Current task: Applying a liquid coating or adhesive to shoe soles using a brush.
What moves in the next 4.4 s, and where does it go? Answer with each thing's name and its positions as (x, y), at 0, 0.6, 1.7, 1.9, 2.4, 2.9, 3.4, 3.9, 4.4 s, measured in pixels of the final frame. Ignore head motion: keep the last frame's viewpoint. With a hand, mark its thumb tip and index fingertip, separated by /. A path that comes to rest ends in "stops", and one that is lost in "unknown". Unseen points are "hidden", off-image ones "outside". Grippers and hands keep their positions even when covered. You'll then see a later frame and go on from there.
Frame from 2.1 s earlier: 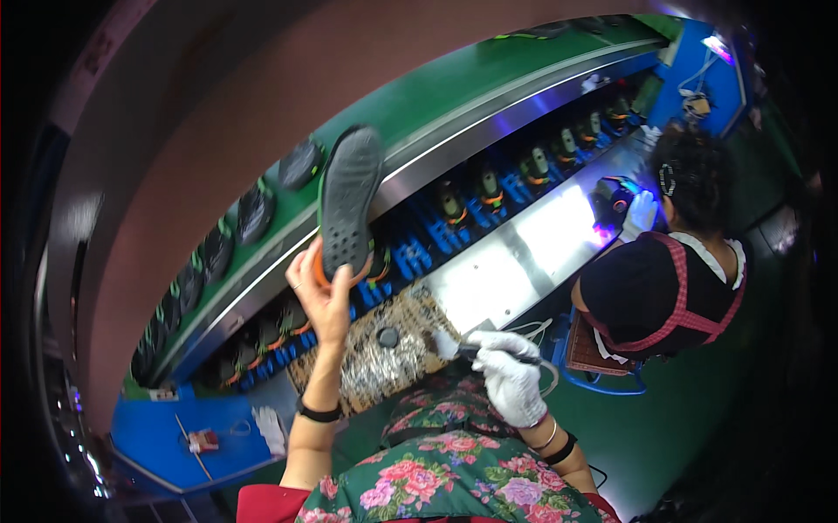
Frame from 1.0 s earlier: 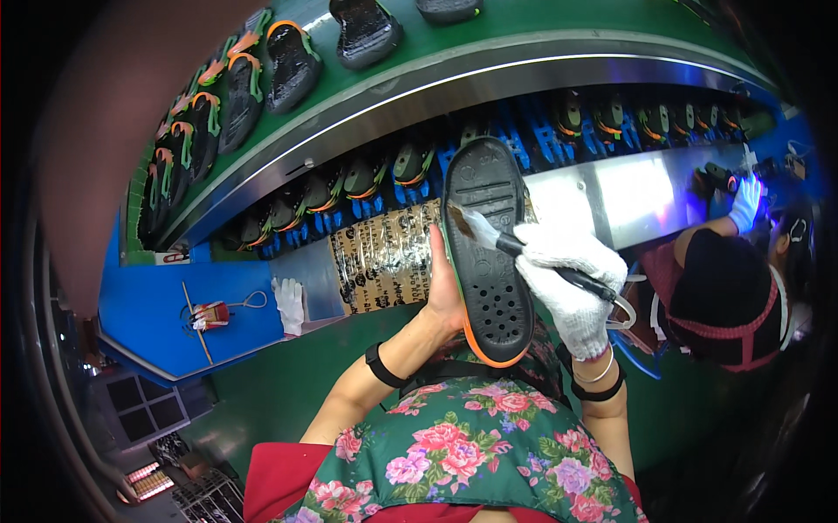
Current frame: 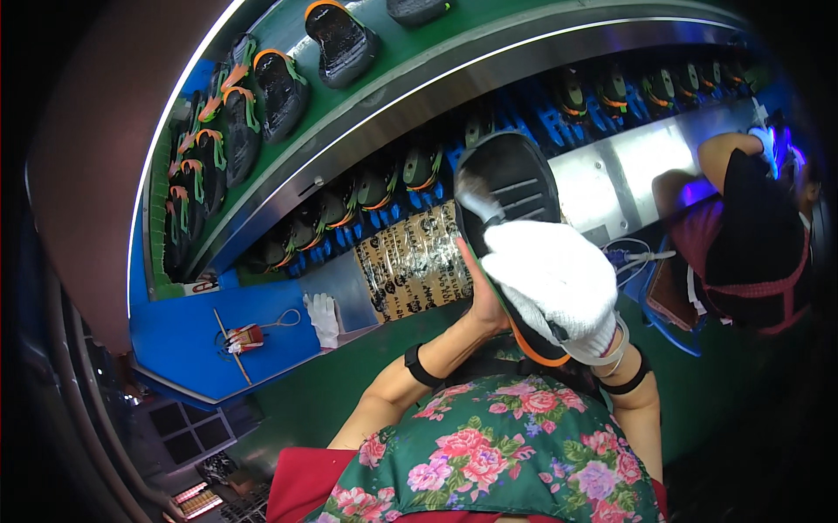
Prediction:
black shoe sole with orange and green trim: (513, 216) (511, 220) (485, 222) (481, 217) (469, 208) (465, 204) (475, 204) (484, 205) (487, 197)
black-handled glue brush with tube: (498, 225) (514, 235) (499, 280) (508, 267) (508, 293) (520, 291) (527, 303) (532, 311) (538, 310)
left hand: (451, 246)/(533, 230) (452, 238)/(530, 228) (420, 219)/(522, 220) (429, 219)/(519, 222) (393, 216)/(505, 213) (415, 219)/(505, 214) (446, 214)/(515, 220) (460, 213)/(527, 221) (445, 202)/(529, 205)
right hand: (524, 285)/(507, 257) (531, 298)/(511, 275) (519, 320)/(507, 304) (518, 313)/(505, 300) (525, 324)/(513, 309) (530, 327)/(525, 318) (539, 333)/(539, 325) (543, 338)/(548, 331) (547, 339)/(550, 332)

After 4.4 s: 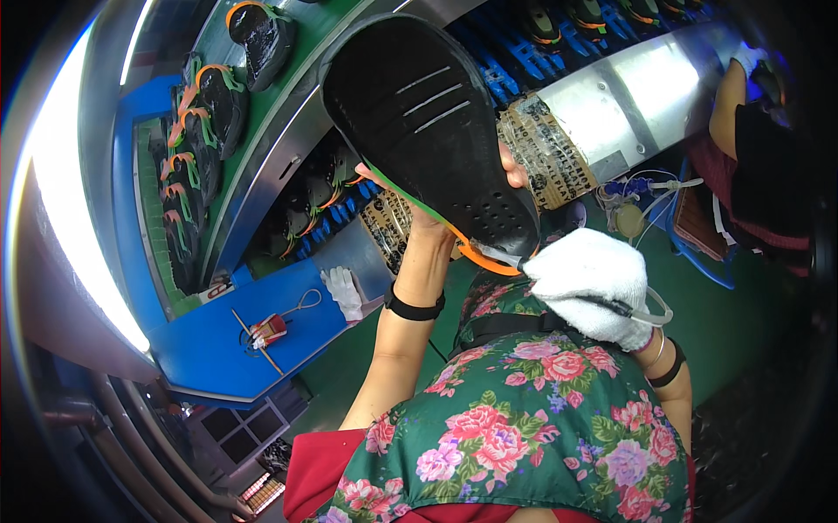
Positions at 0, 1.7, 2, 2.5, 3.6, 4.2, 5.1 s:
black shoe sole with orange and green trim: (432, 146) (539, 152) (537, 161) (525, 195) (548, 168) (531, 148) (487, 119)
black-handled glue brush with tube: (526, 267) (524, 274) (537, 285) (584, 216) (545, 158) (559, 137) (557, 188)
left hand: (384, 165)/(488, 145) (456, 101)/(559, 129) (476, 97)/(562, 141) (494, 197)/(520, 192) (496, 191)/(567, 176) (474, 160)/(553, 153) (441, 130)/(532, 90)
right hand: (543, 300)/(543, 292) (547, 307)/(531, 301) (561, 306)/(551, 302) (572, 226)/(563, 215) (580, 218)/(560, 197) (575, 197)/(558, 181) (566, 241)/(556, 233)

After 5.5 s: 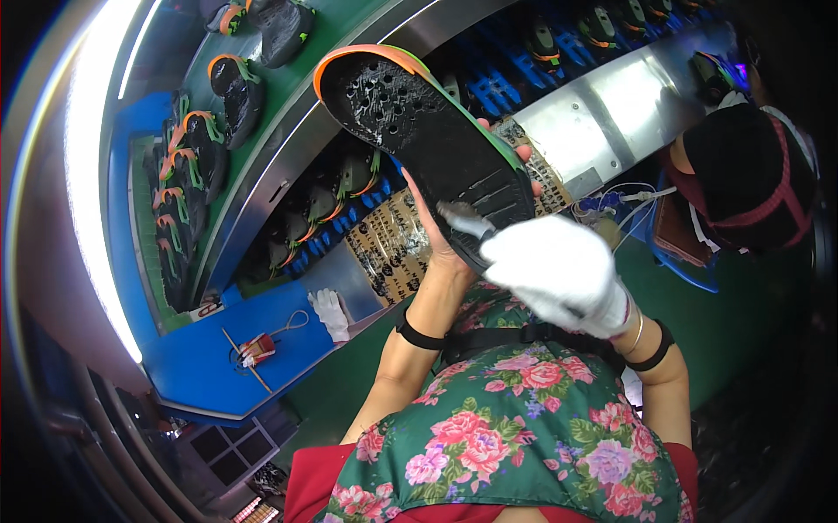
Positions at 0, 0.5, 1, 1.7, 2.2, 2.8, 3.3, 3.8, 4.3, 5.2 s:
black shoe sole with orange and green trim: (435, 150) (439, 144) (462, 146) (522, 153) (516, 133) (516, 171) (503, 143) (406, 26) (358, 5) hidden
black-handled glue brush with tube: (491, 235) (498, 276) (497, 244) (499, 283) (493, 267) (579, 156) (559, 236) (625, 216) (595, 209) (615, 195)
left hand: (393, 163)/(482, 119) (379, 164)/(485, 115) (383, 165)/(491, 126) (420, 169)/(488, 158) (427, 149)/(502, 139) (459, 172)/(525, 168) (445, 152)/(508, 137) (310, 66)/(426, 1) (314, 17)/outside outside
right hand: (508, 280)/(497, 277) (515, 290)/(506, 280) (515, 280)/(501, 273) (526, 311)/(514, 308) (515, 293)/(508, 288) (578, 172)/(569, 160) (544, 263)/(541, 254) (626, 225)/(627, 212) (589, 214)/(586, 196) (611, 202)/(609, 188)

